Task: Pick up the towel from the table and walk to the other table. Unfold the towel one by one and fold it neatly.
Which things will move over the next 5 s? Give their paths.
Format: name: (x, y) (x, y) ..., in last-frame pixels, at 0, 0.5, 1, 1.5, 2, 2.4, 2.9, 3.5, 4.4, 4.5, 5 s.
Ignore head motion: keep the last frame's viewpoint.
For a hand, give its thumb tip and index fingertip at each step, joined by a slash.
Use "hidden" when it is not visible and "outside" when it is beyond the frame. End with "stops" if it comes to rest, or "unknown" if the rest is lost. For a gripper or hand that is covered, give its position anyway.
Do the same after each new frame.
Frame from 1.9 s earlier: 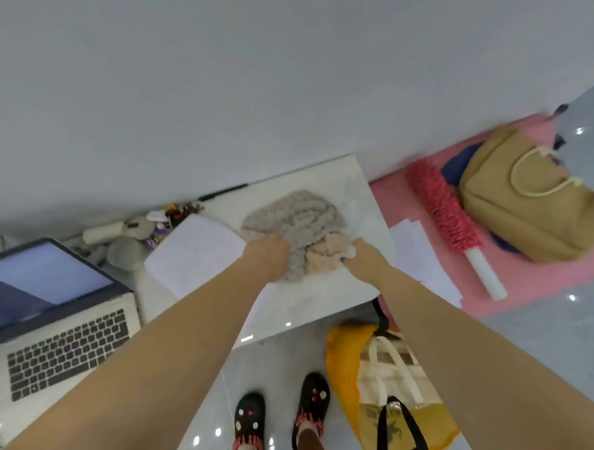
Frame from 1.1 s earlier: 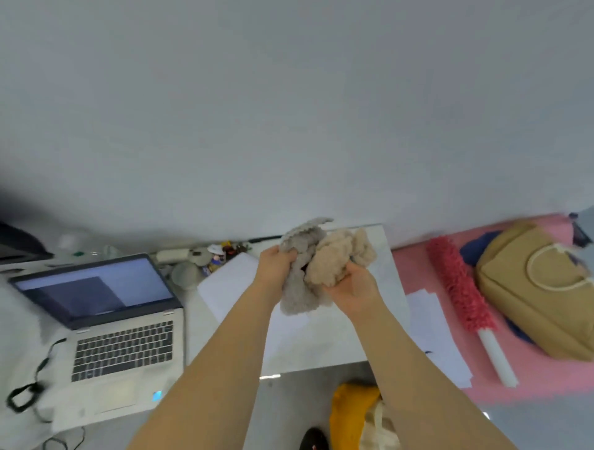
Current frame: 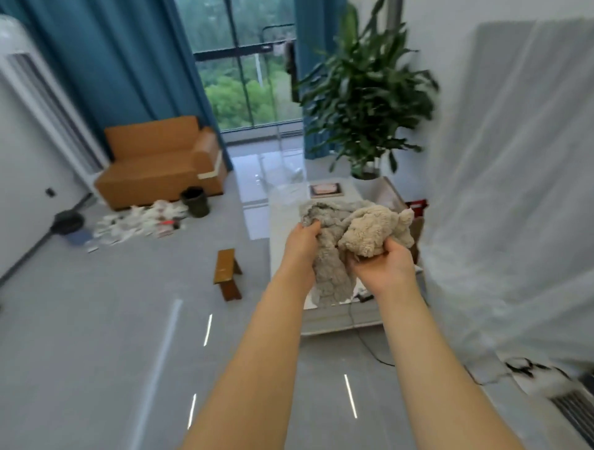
gray textured towel: (329, 252) (226, 222) (204, 188) (208, 164) (235, 151) (264, 164) (278, 179) (293, 226) (280, 224) (279, 222) (283, 198)
beige textured towel: (374, 231) (255, 195) (232, 167) (231, 167) (257, 159) (282, 177) (284, 200) (292, 235) (287, 242) stops
left hand: (320, 225)/(331, 223) (210, 198)/(219, 201) (189, 164)/(195, 169) (207, 150)/(211, 151) (240, 138)/(242, 139) (274, 153)/(275, 157) (292, 176)/(293, 177) (296, 222)/(296, 223) (282, 223)/(283, 224) (279, 220)/(280, 219) (284, 190)/(286, 189)
right hand: (377, 233)/(361, 221) (264, 196)/(252, 189) (246, 164)/(239, 159) (254, 166)/(244, 161) (275, 159)/(268, 157) (294, 177)/(289, 175) (289, 199)/(290, 199) (300, 229)/(296, 230) (290, 236)/(299, 232) (283, 226)/(292, 220) (287, 201)/(285, 199)

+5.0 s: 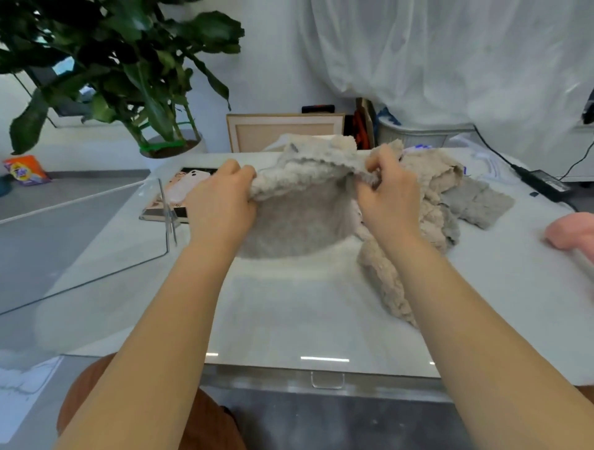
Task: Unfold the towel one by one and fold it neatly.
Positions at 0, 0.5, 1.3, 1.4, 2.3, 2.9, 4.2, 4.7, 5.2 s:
gray textured towel: (299, 206) (294, 284) (301, 292) (301, 292) (302, 291) (305, 293) (300, 294) (336, 296) (316, 309)
left hand: (242, 193)/(247, 186) (264, 341)/(256, 331) (240, 276)/(238, 274) (243, 278)/(237, 271) (240, 276)/(231, 283) (253, 288)/(238, 295) (351, 323)/(345, 325) (374, 334)/(371, 324) (293, 304)/(299, 295)
right hand: (362, 175)/(366, 174) (376, 311)/(368, 316) (356, 262)/(361, 270) (354, 264)/(362, 269) (362, 263)/(369, 266) (366, 273)/(366, 272) (372, 288)/(367, 293) (424, 309)/(399, 311) (337, 294)/(339, 297)

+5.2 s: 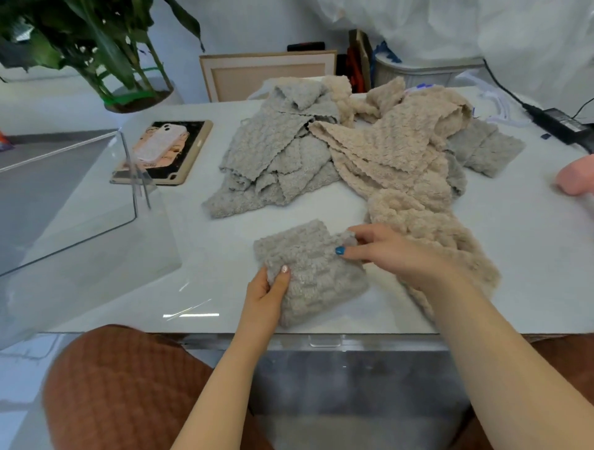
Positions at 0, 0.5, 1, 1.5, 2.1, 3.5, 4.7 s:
gray textured towel: (311, 271) (298, 260) (302, 263) (292, 208) (308, 252) (518, 229) (523, 236)
beige textured towel: (434, 243) (434, 243) (434, 243) (434, 243) (434, 243) (434, 243) (337, 258)
left hand: (286, 266)/(292, 256) (268, 234)/(267, 223) (270, 241)/(268, 236) (262, 221)/(261, 212) (274, 218)/(269, 204) (497, 240)/(496, 216) (318, 249)/(321, 245)
right hand: (334, 253)/(336, 257) (315, 224)/(311, 205) (320, 232)/(320, 223) (337, 211)/(331, 204) (330, 209)/(327, 198) (546, 255)/(537, 235) (383, 233)/(379, 240)

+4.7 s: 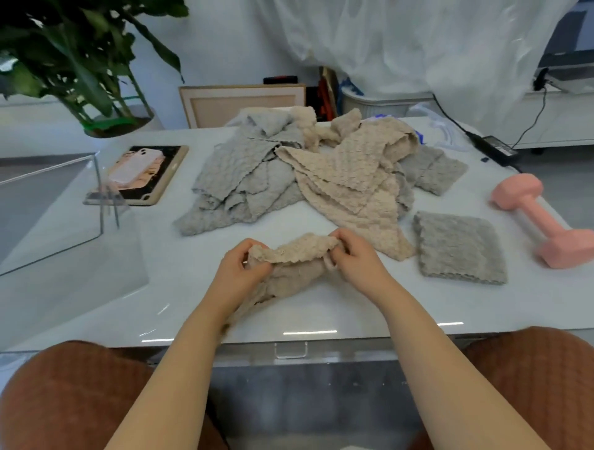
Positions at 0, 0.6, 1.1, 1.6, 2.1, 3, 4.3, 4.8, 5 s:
beige textured towel: (286, 269) (281, 279) (270, 258) (268, 263) (269, 267) (270, 266) (251, 284) (249, 285) (260, 273)
left hand: (272, 263)/(274, 258) (250, 256)/(234, 242) (220, 237)/(190, 240) (231, 287)/(212, 277) (210, 267)/(217, 261) (222, 256)/(224, 272) (189, 293)/(186, 313) (201, 283)/(186, 287) (200, 266)/(195, 267)
right hand: (331, 246)/(327, 253) (343, 234)/(349, 241) (337, 244)/(339, 228) (321, 281)/(327, 280) (352, 263)/(342, 248) (336, 252)/(339, 261) (318, 248)/(319, 251) (307, 252)/(317, 255) (322, 242)/(331, 247)

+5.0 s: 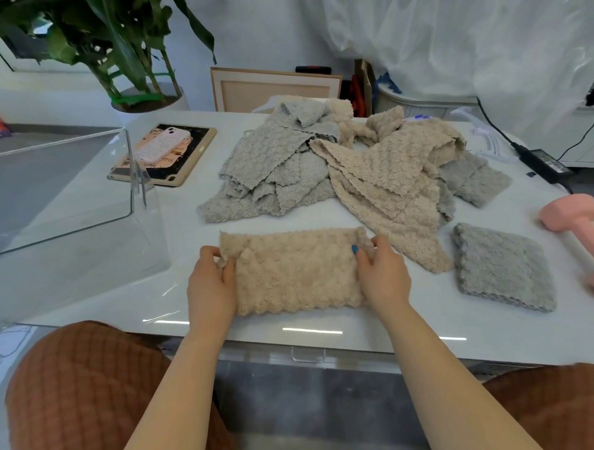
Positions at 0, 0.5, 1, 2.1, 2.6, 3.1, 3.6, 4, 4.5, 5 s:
beige textured towel: (295, 271) (306, 278) (304, 276) (302, 276) (347, 279) (335, 281) (328, 279) (343, 246) (342, 287) (413, 251)
left hand: (230, 255)/(225, 256) (237, 261)/(234, 260) (230, 263)/(233, 262) (256, 282)/(227, 291) (349, 284)/(346, 257) (298, 292)/(295, 263) (289, 263)/(295, 273) (317, 259)/(323, 248) (326, 273)/(306, 276) (400, 239)/(399, 242)
right hand: (360, 245)/(369, 252) (376, 254)/(375, 249) (374, 248)/(375, 247) (374, 277)/(381, 270) (394, 245)/(375, 272) (374, 271)/(366, 265) (370, 273)/(375, 261) (386, 259)/(388, 251) (354, 275)/(367, 273) (452, 243)/(463, 230)

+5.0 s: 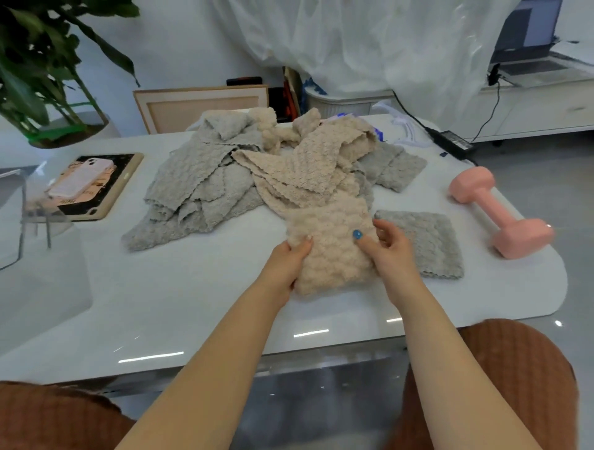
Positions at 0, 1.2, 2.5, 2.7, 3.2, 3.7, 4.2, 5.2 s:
beige textured towel: (331, 245) (413, 236) (425, 233) stops
beige textured towel: (302, 197) (331, 212) (310, 217) (281, 206) (185, 273) (171, 280) (167, 191) (218, 293)
left hand: (312, 236)/(317, 238) (334, 256)/(336, 228) (301, 245)/(307, 241) (261, 243)/(266, 230) (146, 300)/(153, 271) (128, 282)/(134, 281) (98, 195)/(97, 185) (163, 279)/(158, 291)
right hand: (357, 232)/(369, 217) (451, 244)/(439, 222) (367, 254)/(360, 240) (346, 241)/(351, 213) (259, 277)/(242, 271) (271, 241)/(267, 244) (291, 161)/(294, 162) (303, 249)/(301, 253)

